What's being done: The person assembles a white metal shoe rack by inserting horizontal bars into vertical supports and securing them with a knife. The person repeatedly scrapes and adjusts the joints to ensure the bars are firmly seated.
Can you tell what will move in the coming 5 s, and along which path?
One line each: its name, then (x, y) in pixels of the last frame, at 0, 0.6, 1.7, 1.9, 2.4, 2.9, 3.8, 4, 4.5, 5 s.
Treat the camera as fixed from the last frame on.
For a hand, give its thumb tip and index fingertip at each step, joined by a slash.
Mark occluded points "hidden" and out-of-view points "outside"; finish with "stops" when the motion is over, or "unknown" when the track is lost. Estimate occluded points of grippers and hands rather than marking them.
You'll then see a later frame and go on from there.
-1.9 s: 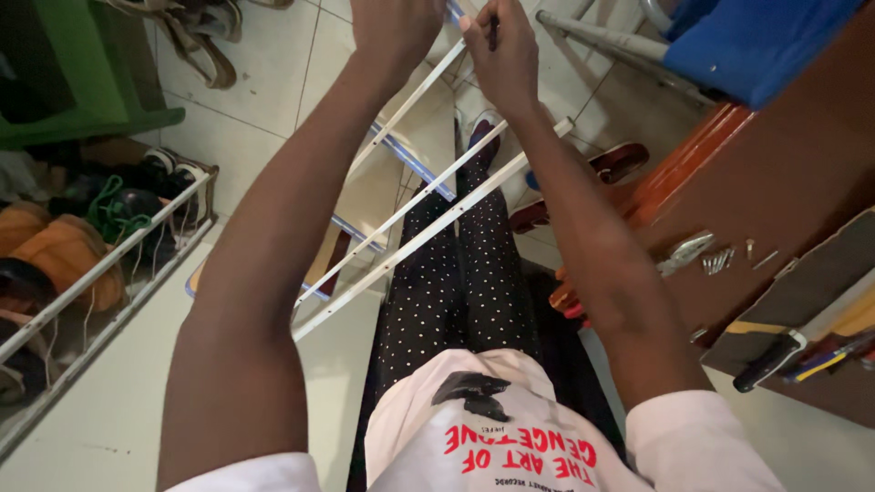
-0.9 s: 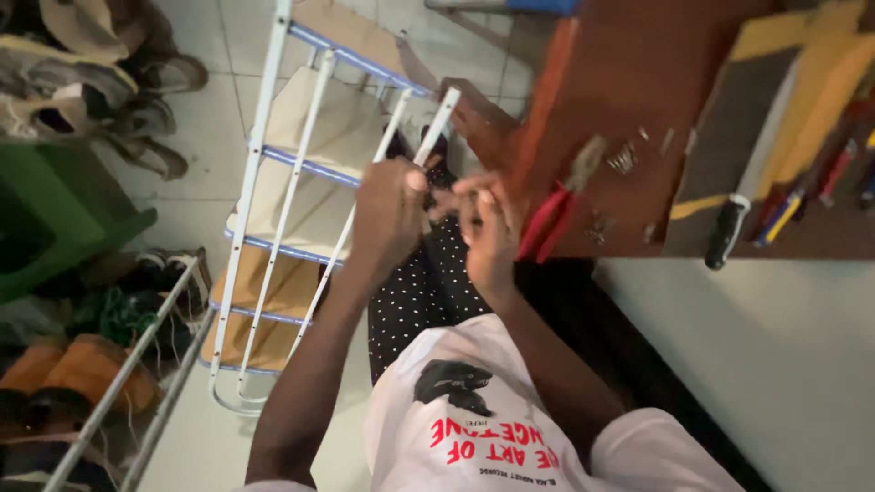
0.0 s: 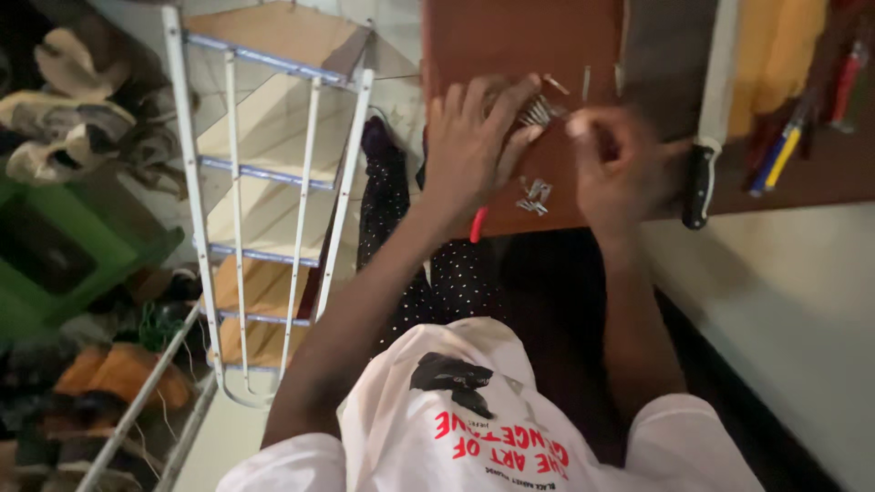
white metal shoe rack with wooden shelves: (271, 205) (271, 205) (264, 187) (288, 179) (264, 201) (254, 196) (201, 257) stops
narrow white U-shaped metal bar: (269, 225) (269, 225) (269, 225) (269, 225) (230, 222) (240, 211) (221, 221) (253, 240) (515, 192) (595, 68)
left hand: (533, 134)/(526, 95) (375, 261)/(368, 249) (179, 314)/(158, 324) (171, 306)/(156, 316) (258, 280)/(217, 270) (268, 291)/(229, 288) (241, 310)/(254, 305) (246, 318)/(259, 313) (387, 263)/(377, 252) (552, 159)/(529, 157)
right hand: (580, 119)/(587, 117) (571, 74)/(571, 67) (303, 177)/(307, 178) (307, 165)/(313, 167) (326, 147)/(323, 154) (324, 140)/(322, 140) (286, 272)/(280, 270) (306, 291)/(304, 289) (514, 233)/(493, 226) (636, 45)/(612, 69)

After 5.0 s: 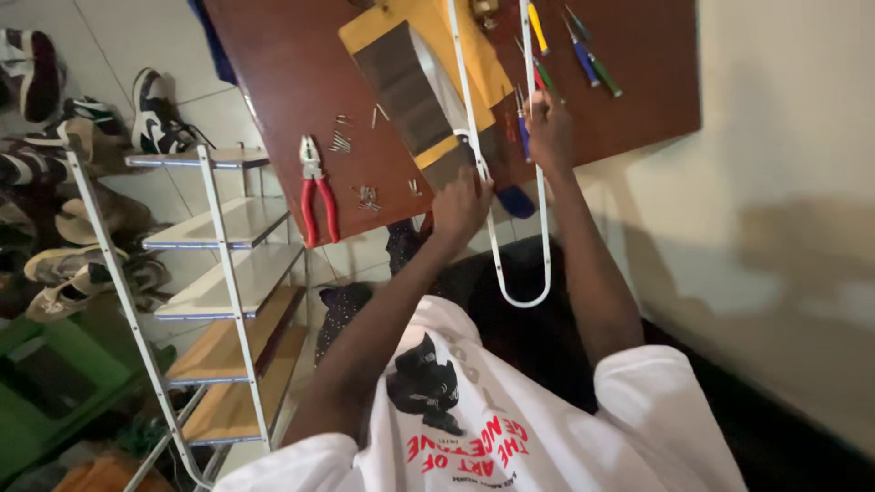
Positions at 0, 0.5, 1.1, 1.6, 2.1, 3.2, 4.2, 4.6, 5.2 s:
white metal shoe rack with wooden shelves: (212, 294) (212, 294) (212, 294) (212, 294) (212, 294) (224, 286) (230, 270) (234, 266) (242, 260)
narrow white U-shaped metal bar: (506, 109) (508, 98) (495, 76) (501, 111) stops
left hand: (489, 181)/(473, 182) (488, 163)/(477, 165) (479, 174)/(465, 175) (312, 333)/(310, 330) (274, 440)/(278, 454) (259, 420)/(276, 409) (239, 394)/(243, 397) (225, 391)/(226, 394) (202, 374)/(189, 380)
right hand: (536, 91)/(527, 112) (541, 91)/(533, 104) (556, 106)/(555, 94) (409, 233)/(400, 228) (313, 271)/(318, 273) (342, 225)/(353, 233) (346, 232)/(353, 240) (321, 218)/(329, 225) (315, 204)/(324, 215)

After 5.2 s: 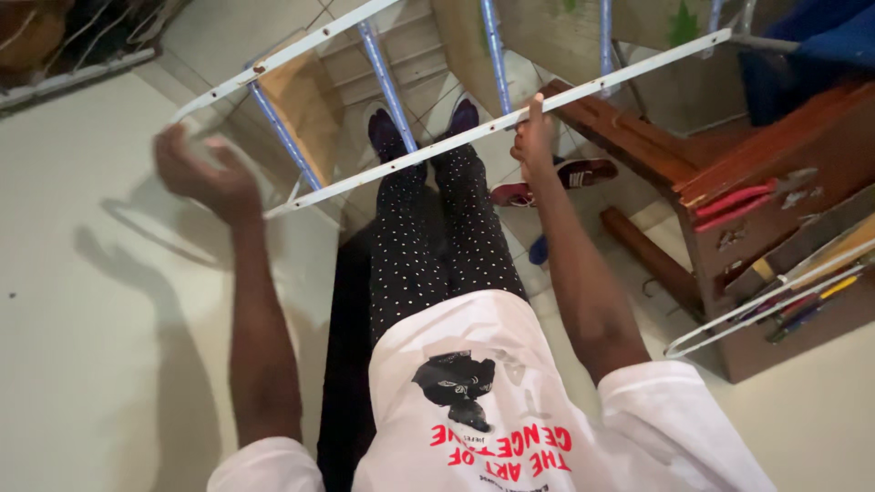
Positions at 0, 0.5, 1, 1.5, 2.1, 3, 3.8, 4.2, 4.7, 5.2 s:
white metal shoe rack with wooden shelves: (437, 75) (444, 74) (451, 75) (460, 78) (451, 61) (451, 54) (478, 76) (476, 89) (475, 80) (471, 84)
left hand: (210, 141)/(179, 131) (146, 129)/(116, 124) (252, 92)/(242, 102) (255, 119)/(251, 132) (235, 87)/(216, 98) (248, 107)/(232, 115) (296, 148)/(276, 150) (296, 155)/(278, 159) (306, 166)/(288, 170) (317, 171)/(304, 176)
right hand: (541, 99)/(530, 117) (652, 6)/outside outside/(579, 2) outside/(583, 9) outside/(581, 9) (552, 42)/(565, 66) (548, 103)/(566, 106) (545, 100)/(555, 116) (545, 90)/(557, 101) (544, 92)/(555, 106)

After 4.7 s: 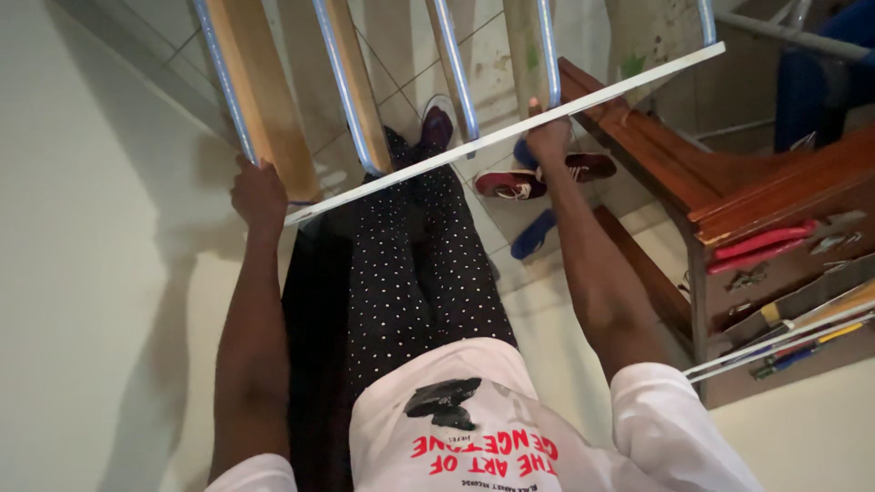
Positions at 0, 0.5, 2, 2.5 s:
white metal shoe rack with wooden shelves: (458, 82) (452, 85) (450, 103) (454, 108)
left hand: (266, 161)/(246, 164) (279, 166)/(265, 170) (290, 181)/(274, 184) (294, 187)/(286, 196)
right hand: (530, 102)/(541, 114) (529, 105)/(539, 119) (525, 118)/(531, 134) (523, 126)/(533, 134)

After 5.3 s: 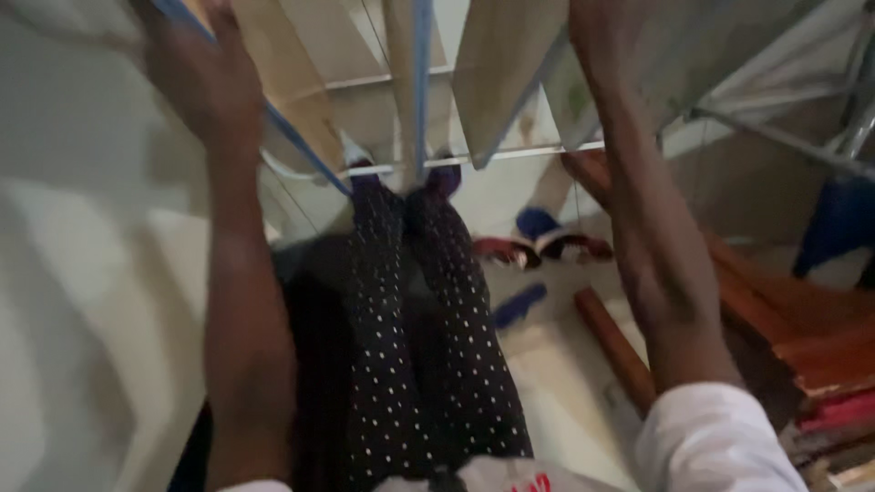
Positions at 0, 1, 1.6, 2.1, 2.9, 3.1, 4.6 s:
white metal shoe rack with wooden shelves: (451, 75) (588, 104) (615, 296) stops
left hand: (225, 4)/outside (330, 187)/(313, 178) (266, 268)/(231, 255) (349, 454)/(332, 436) (368, 464)/(357, 436) (366, 474)/(355, 444) outside
right hand: outside (578, 156)/(579, 163) (592, 241)/(598, 232) (580, 431)/(567, 418) outside outside outside

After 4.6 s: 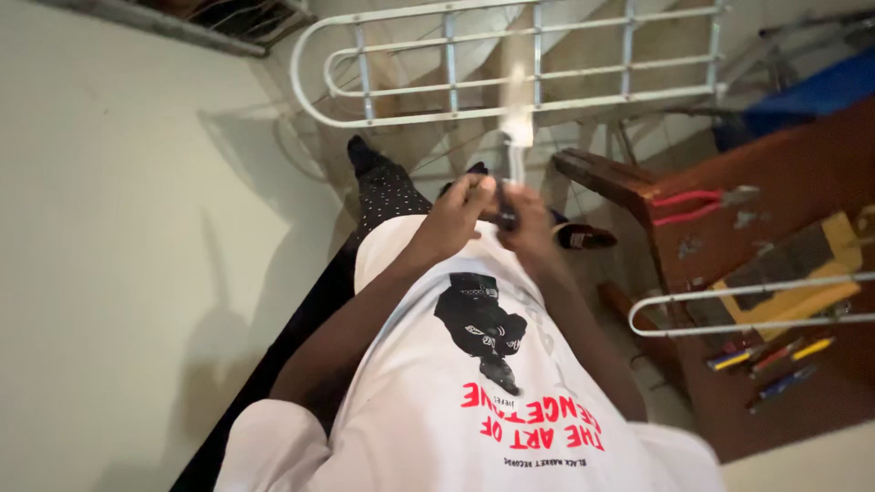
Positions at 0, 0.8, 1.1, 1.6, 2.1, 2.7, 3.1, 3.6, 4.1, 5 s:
kitchen knife with black handle: (514, 137) (400, 125) (406, 149) (409, 148) (410, 148) (414, 140) (415, 123) (416, 119) (402, 116) (400, 102)
left hand: (478, 182)/(474, 180) (378, 169)/(363, 161) (385, 189)/(367, 174) (386, 180)/(380, 167) (389, 184)/(380, 170) (394, 154)/(393, 146) (400, 143)/(387, 149) (393, 137)/(390, 135) (384, 127)/(374, 119) (377, 137)/(372, 126)
right hand: (517, 198)/(509, 187) (449, 136)/(432, 145) (428, 140)/(425, 149) (425, 142)/(423, 148) (425, 144)/(423, 151) (428, 143)/(423, 150) (441, 149)/(422, 148) (439, 151)/(437, 154) (446, 150)/(438, 152) (406, 117)/(407, 126)

